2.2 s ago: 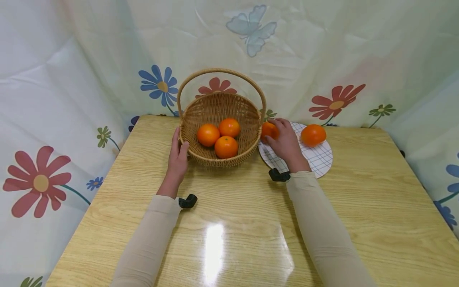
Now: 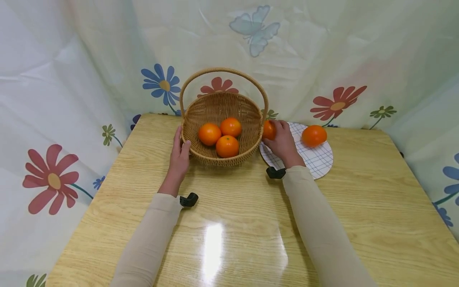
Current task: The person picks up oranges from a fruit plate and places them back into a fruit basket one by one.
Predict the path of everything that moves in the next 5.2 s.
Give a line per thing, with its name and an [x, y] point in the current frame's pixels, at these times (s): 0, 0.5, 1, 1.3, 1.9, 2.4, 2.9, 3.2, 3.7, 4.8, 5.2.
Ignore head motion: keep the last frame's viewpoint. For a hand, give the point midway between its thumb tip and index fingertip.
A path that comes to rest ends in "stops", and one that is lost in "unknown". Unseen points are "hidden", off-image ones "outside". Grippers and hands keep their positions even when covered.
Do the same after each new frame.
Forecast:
orange: [268, 131] [271, 132] [274, 133] [275, 133] [278, 131] [279, 130] [280, 127] [278, 126] [273, 126] [258, 125] [256, 126]
right hand: [276, 130] [280, 132] [284, 133] [285, 133] [289, 132] [291, 131] [291, 129] [290, 128] [285, 128] [269, 129] [267, 130]

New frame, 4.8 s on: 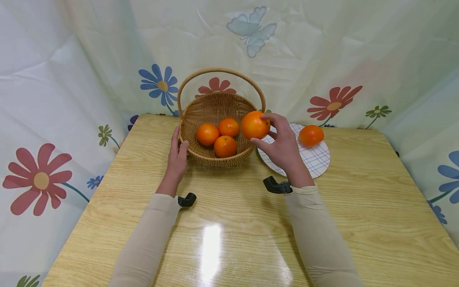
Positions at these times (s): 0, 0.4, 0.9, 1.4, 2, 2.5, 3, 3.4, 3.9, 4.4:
orange: [255, 125] [253, 126] [251, 128] [244, 134] stops
right hand: [266, 129] [264, 129] [261, 131] [264, 134] [271, 133] [278, 132] [286, 130] [291, 129] [297, 129] [303, 128]

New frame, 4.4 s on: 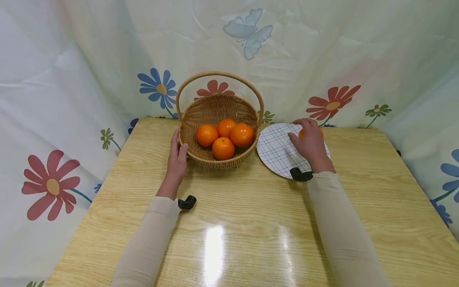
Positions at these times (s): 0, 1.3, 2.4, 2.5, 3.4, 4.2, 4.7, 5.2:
orange: [311, 136] [309, 134] [305, 140] [304, 139] [297, 135] [289, 132] [282, 133] [269, 133]
right hand: [302, 129] [314, 133] [311, 139] [310, 139] [302, 134] [293, 133] [286, 135] [274, 134]

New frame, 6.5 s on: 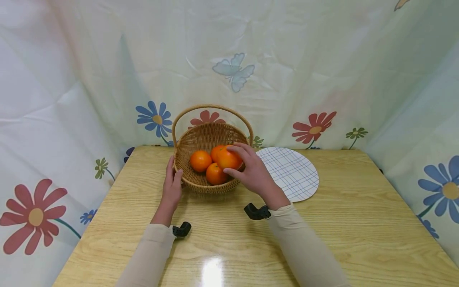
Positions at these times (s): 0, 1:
orange: [229, 159] [218, 164]
right hand: [235, 160] [224, 165]

